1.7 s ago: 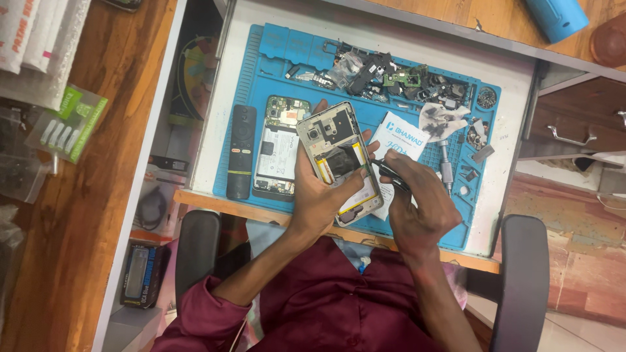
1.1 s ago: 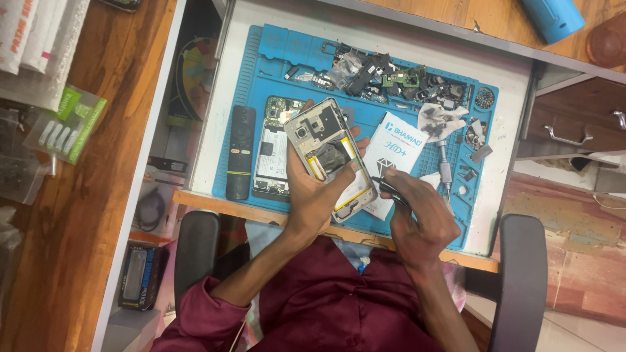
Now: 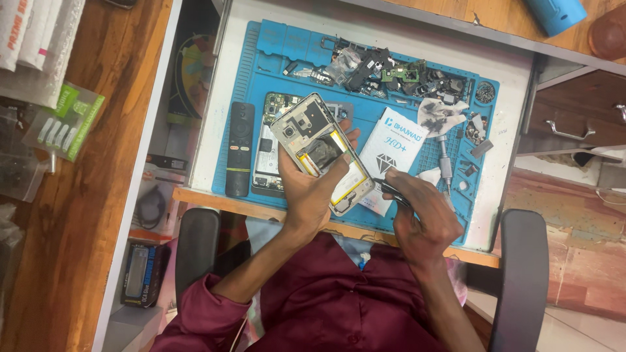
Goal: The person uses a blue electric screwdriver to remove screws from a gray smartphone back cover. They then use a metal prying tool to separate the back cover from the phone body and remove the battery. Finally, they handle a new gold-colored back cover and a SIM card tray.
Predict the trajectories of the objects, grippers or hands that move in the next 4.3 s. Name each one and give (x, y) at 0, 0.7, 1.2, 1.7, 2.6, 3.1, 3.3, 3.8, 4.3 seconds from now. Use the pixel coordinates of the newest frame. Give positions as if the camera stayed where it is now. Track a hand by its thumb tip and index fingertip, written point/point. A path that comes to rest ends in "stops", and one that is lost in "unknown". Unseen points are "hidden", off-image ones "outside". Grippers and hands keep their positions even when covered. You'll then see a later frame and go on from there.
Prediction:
opened smartphone with yellow-edged battery: (322, 154) (317, 153) (314, 151) (313, 152) (311, 154) (311, 155) (310, 154) stops
black glue tube: (394, 193) (392, 199) (373, 211) (371, 210) (370, 209) (386, 202) (376, 205) (363, 218) (386, 212)
left hand: (348, 157)/(317, 118) (343, 155)/(311, 117) (339, 154)/(307, 118) (338, 153)/(303, 119) (335, 152)/(302, 119) (336, 152)/(302, 118) (334, 152)/(300, 118) (331, 150)/(295, 118) (329, 151)/(291, 118)
right hand: (400, 185)/(393, 173) (399, 191)/(390, 179) (383, 200)/(376, 193) (383, 200)/(372, 192) (379, 201)/(371, 192) (395, 195)/(386, 180) (382, 197)/(378, 186) (362, 209)/(359, 201) (382, 207)/(384, 195)

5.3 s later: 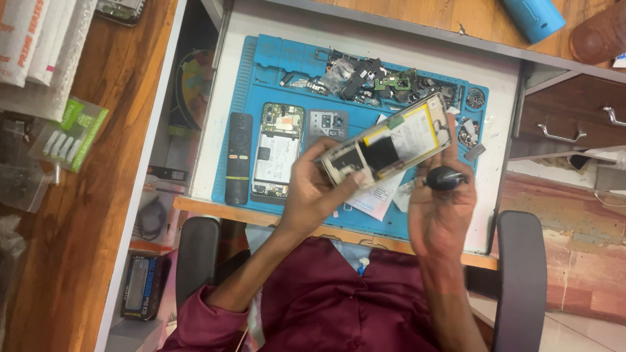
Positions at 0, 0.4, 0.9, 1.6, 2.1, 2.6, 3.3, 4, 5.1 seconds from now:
opened smartphone with yellow-edged battery: (385, 145) (383, 173) (377, 176) (373, 184) (372, 181) (374, 184) (372, 184) (369, 182) (362, 180)
black glue tube: (443, 178) (431, 174) (430, 174) (434, 150) (440, 154) (434, 155) (426, 157) (424, 159) (411, 185)
left hand: (359, 178)/(351, 152) (376, 192)/(373, 154) (365, 173)/(363, 161) (366, 178)/(357, 139) (365, 179)/(346, 137) (369, 179)/(357, 138) (366, 180)/(356, 139) (364, 178)/(346, 136) (359, 173)/(348, 135)
right hand: (441, 188)/(449, 166) (442, 177)/(428, 158) (446, 179)/(424, 158) (432, 147)/(438, 129) (444, 147)/(446, 129) (438, 148)/(435, 132) (434, 152)/(428, 135) (434, 157)/(425, 137) (418, 180)/(410, 165)

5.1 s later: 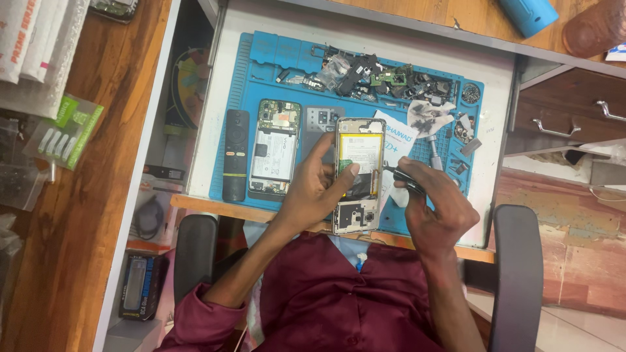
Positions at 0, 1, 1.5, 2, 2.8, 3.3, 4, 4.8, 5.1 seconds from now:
opened smartphone with yellow-edged battery: (358, 176) (351, 171) (346, 165) (341, 161) (336, 158) (335, 156) (328, 149) stops
black glue tube: (407, 181) (399, 179) (394, 187) (391, 188) (388, 190) (388, 187) (390, 195) (390, 202) (424, 186)
left hand: (355, 169)/(344, 132) (349, 165)/(341, 131) (343, 158)/(335, 127) (340, 154)/(332, 122) (335, 150)/(327, 122) (334, 148)/(326, 119) (325, 142)/(316, 114) stops
right hand: (414, 175)/(406, 160) (409, 177)/(397, 159) (407, 186)/(394, 167) (402, 186)/(389, 170) (396, 184)/(385, 171) (398, 183)/(385, 168) (397, 191)/(386, 177) (394, 196)/(388, 184) (429, 180)/(426, 168)

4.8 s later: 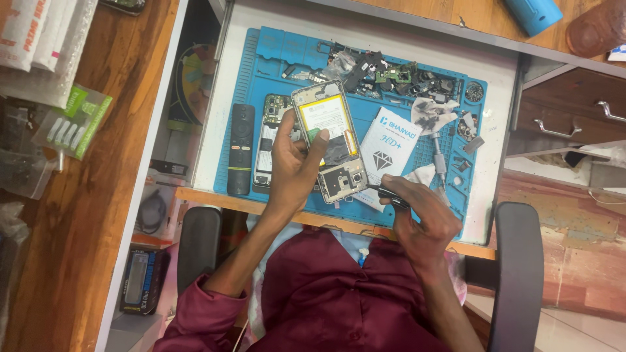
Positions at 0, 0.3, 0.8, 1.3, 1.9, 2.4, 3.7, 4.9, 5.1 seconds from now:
opened smartphone with yellow-edged battery: (330, 142) (329, 141) (320, 142) (303, 132) (306, 134) (320, 148) (329, 153) (336, 153) (331, 148)
black glue tube: (392, 197) (426, 181) (375, 109) (341, 122) (341, 122) (341, 122) (365, 148) (370, 150) (406, 136)
small black glue cap: hidden hidden hidden hidden (347, 158) (386, 121) (387, 121) (372, 134) hidden
left hand: (327, 134)/(317, 107) (327, 135)/(317, 106) (310, 136)/(320, 117) (294, 129)/(302, 111) (297, 130)/(308, 113) (309, 144)/(320, 121) (319, 144)/(332, 128) (328, 146)/(338, 129) (320, 143)/(336, 123)
right hand: (396, 190)/(390, 178) (431, 175)/(427, 163) (381, 124)/(379, 119) (355, 150)/(358, 137) (346, 169)/(348, 151) (393, 128)/(396, 110) (397, 124)/(400, 108) (366, 153)/(389, 107) (414, 136)/(448, 93)

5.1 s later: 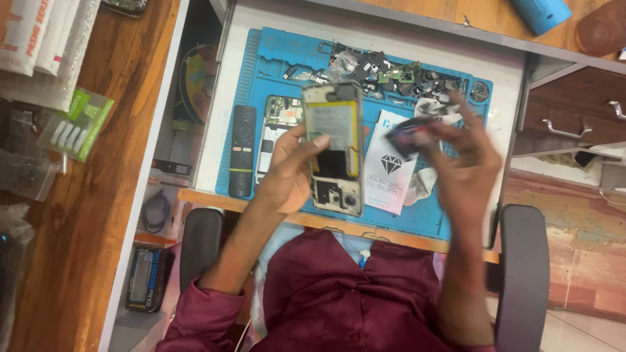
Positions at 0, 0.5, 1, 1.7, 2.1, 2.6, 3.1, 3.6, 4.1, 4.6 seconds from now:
opened smartphone with yellow-edged battery: (335, 148) (269, 118) (279, 120) (372, 148) (341, 163) (275, 120) (291, 129) (312, 139) (305, 140) (302, 140)
black glue tube: (411, 136) (492, 160) (485, 166) stops
gold phone back cover with gray inside: hidden (313, 144) (313, 144) (313, 144) (317, 143) (320, 143) (366, 121) (398, 111) (368, 141) (373, 139)
left hand: (324, 143)/(339, 123) (255, 114)/(265, 97) (264, 121)/(271, 100) (333, 180)/(347, 153) (346, 171)/(341, 120) (272, 114)/(262, 93) (249, 115)/(288, 87) (265, 117)/(314, 94) (320, 143)/(302, 100) (322, 148)/(296, 105)
right hand: (419, 136)/(454, 92) (513, 164)/(524, 124) (371, 174)/(380, 131) (377, 133)/(467, 74) (368, 122)/(400, 78) (324, 165)/(358, 115) (380, 121)/(384, 104) (446, 106)/(410, 87) (387, 158)/(383, 107) (393, 156)/(379, 113)

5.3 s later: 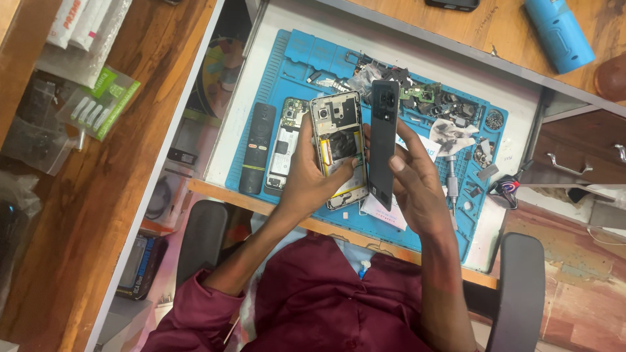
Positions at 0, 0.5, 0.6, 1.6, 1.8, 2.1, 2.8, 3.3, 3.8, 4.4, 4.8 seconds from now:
opened smartphone with yellow-edged battery: (340, 150) (339, 149) (338, 149) (343, 151) (342, 153) (341, 154) (348, 158) (349, 161) (355, 166) stops
gold phone back cover with gray inside: (382, 144) (373, 147) (371, 147) (363, 150) (358, 149) (353, 152) (354, 157) (350, 161) (355, 166) stops
left hand: (355, 162)/(334, 112) (354, 160)/(334, 115) (352, 160)/(334, 115) (354, 162)/(330, 112) (335, 156)/(331, 111) (322, 137)/(331, 110) (319, 134)/(339, 110) (327, 132)/(346, 117) (339, 137)/(354, 126) (344, 142)/(357, 134) (340, 140)/(354, 123)
right hand: (391, 159)/(389, 119) (375, 167)/(387, 119) (375, 167)/(386, 119) (363, 174)/(368, 142) (353, 176)/(368, 139) (340, 180)/(365, 142) (328, 182)/(359, 123) (337, 178)/(360, 127) (368, 133)/(366, 121) (365, 137)/(366, 129) (373, 136)/(368, 128)

